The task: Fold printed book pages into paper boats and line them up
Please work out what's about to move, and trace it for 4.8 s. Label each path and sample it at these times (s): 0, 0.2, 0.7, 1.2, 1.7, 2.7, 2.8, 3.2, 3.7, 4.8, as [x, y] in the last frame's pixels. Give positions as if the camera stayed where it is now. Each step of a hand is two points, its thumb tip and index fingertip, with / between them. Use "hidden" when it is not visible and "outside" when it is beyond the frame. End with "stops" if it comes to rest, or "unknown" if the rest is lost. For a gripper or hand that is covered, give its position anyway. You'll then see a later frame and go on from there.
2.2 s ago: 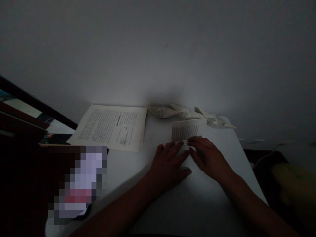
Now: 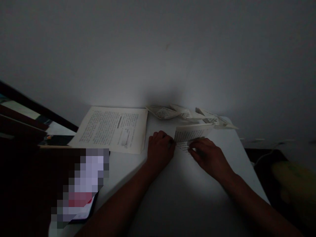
folded printed book page: [191, 136] [191, 135] [189, 130] [190, 132] [190, 135] [189, 132] [190, 132] [191, 135] [199, 143] [203, 155]
left hand: [174, 143]/[172, 143] [174, 143]/[172, 142] [174, 142]/[171, 142] [174, 143]/[172, 143] [174, 143]/[172, 143] [175, 143]/[172, 142] [176, 143]/[173, 142] [173, 141]/[173, 140] [169, 139]/[173, 136] [181, 151]/[183, 148]
right hand: [192, 151]/[190, 149] [188, 149]/[186, 149] [179, 144]/[179, 144] [182, 147]/[182, 149] [191, 153]/[191, 156] [184, 153]/[182, 150] [184, 152]/[182, 150] [191, 147]/[190, 146] [206, 140]/[217, 125] [206, 154]/[198, 150]

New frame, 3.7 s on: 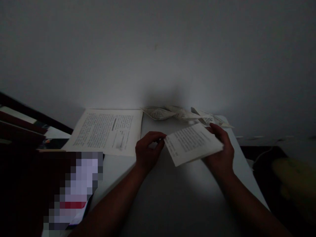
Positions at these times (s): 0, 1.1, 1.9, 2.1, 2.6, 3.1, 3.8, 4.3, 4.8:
folded printed book page: [193, 144] [196, 156] [193, 135] [191, 134] [196, 132] [192, 133] [192, 133] [190, 127] [209, 151]
left hand: [163, 140]/[166, 138] [175, 153]/[177, 149] [172, 144]/[168, 149] [172, 145]/[166, 150] [169, 142]/[167, 147] [173, 146]/[173, 152] [172, 145]/[171, 154] [171, 144]/[172, 151] [179, 153]/[181, 158]
right hand: [200, 141]/[210, 125] [198, 155]/[191, 151] [192, 145]/[193, 144] [192, 145]/[193, 143] [195, 142]/[198, 139] [194, 143]/[196, 140] [193, 143]/[196, 138] [184, 147]/[186, 143] [185, 147]/[189, 153]

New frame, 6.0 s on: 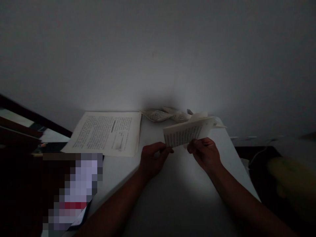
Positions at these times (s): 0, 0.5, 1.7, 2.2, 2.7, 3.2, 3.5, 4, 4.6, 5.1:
folded printed book page: [187, 133] [181, 139] [180, 134] [175, 128] [171, 134] [171, 138] [168, 140] [168, 141] [170, 138] [176, 137]
left hand: [171, 148]/[172, 153] [178, 157]/[176, 165] [176, 152]/[177, 152] [177, 147]/[176, 149] [169, 144]/[170, 143] [174, 151]/[173, 146] [168, 146]/[169, 142] [156, 138]/[155, 135] [158, 139]/[153, 142] [166, 145]/[154, 139]
right hand: [194, 141]/[196, 145] [183, 150]/[188, 159] [180, 151]/[182, 154] [174, 154]/[173, 157] [176, 156]/[178, 163] [180, 160]/[180, 166] [179, 160]/[183, 166] [181, 161]/[189, 167] [187, 148]/[189, 154] [195, 139]/[195, 139]

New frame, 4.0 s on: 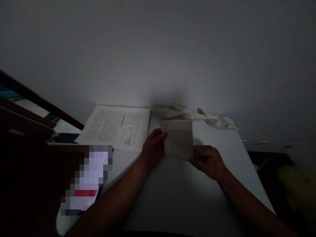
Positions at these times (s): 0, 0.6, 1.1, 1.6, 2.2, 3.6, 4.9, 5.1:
folded printed book page: [178, 139] [180, 135] [186, 135] [179, 145] [176, 151] [186, 137] [177, 134] [172, 134]
left hand: [166, 134]/[164, 131] [167, 136]/[162, 139] [175, 142]/[163, 135] [156, 127]/[164, 137] [164, 133]/[159, 123] [160, 130]/[163, 120] [176, 142]/[179, 147] [176, 142]/[177, 139]
right hand: [190, 160]/[198, 166] [196, 146]/[198, 153] [206, 138]/[205, 138] [199, 145]/[199, 141] [192, 150]/[192, 148] [197, 149]/[199, 146] [189, 158]/[185, 154] [187, 161]/[182, 157]

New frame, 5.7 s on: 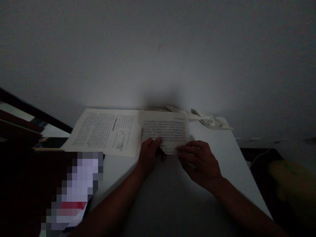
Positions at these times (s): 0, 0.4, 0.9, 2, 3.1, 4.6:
folded printed book page: [165, 132] [171, 136] [180, 143] [188, 138] [187, 130] [190, 133]
left hand: [163, 138]/[163, 150] [163, 139]/[164, 141] [168, 143]/[170, 145] [175, 154]/[175, 145] [171, 149]/[174, 150] [179, 152]/[178, 159]
right hand: [183, 159]/[178, 157] [194, 149]/[200, 133] [192, 162]/[210, 142] [195, 152]/[196, 146] [203, 146]/[198, 153] [200, 146]/[204, 150]

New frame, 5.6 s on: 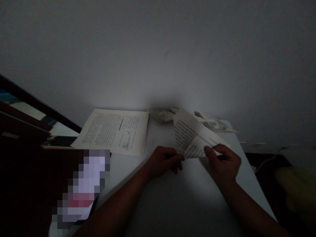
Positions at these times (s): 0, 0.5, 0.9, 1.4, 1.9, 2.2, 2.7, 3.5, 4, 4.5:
folded printed book page: [195, 137] [197, 137] [196, 137] [194, 137] [192, 133] [191, 130] [199, 135] [195, 132] [194, 132] [184, 129]
left hand: [185, 157]/[181, 168] [185, 164]/[183, 166] [184, 162]/[181, 167] [185, 160]/[178, 168] [180, 155]/[174, 163] [183, 154]/[179, 163] [186, 157]/[183, 165] [186, 155]/[180, 164] [185, 156]/[179, 166] [179, 153]/[173, 163]
right hand: [206, 147]/[211, 157] [208, 147]/[214, 158] [207, 147]/[213, 157] [205, 147]/[210, 156] [211, 145]/[221, 135] [193, 153]/[193, 153] [187, 160]/[190, 160] [189, 154]/[192, 159] [213, 139]/[210, 150] [213, 140]/[215, 134]

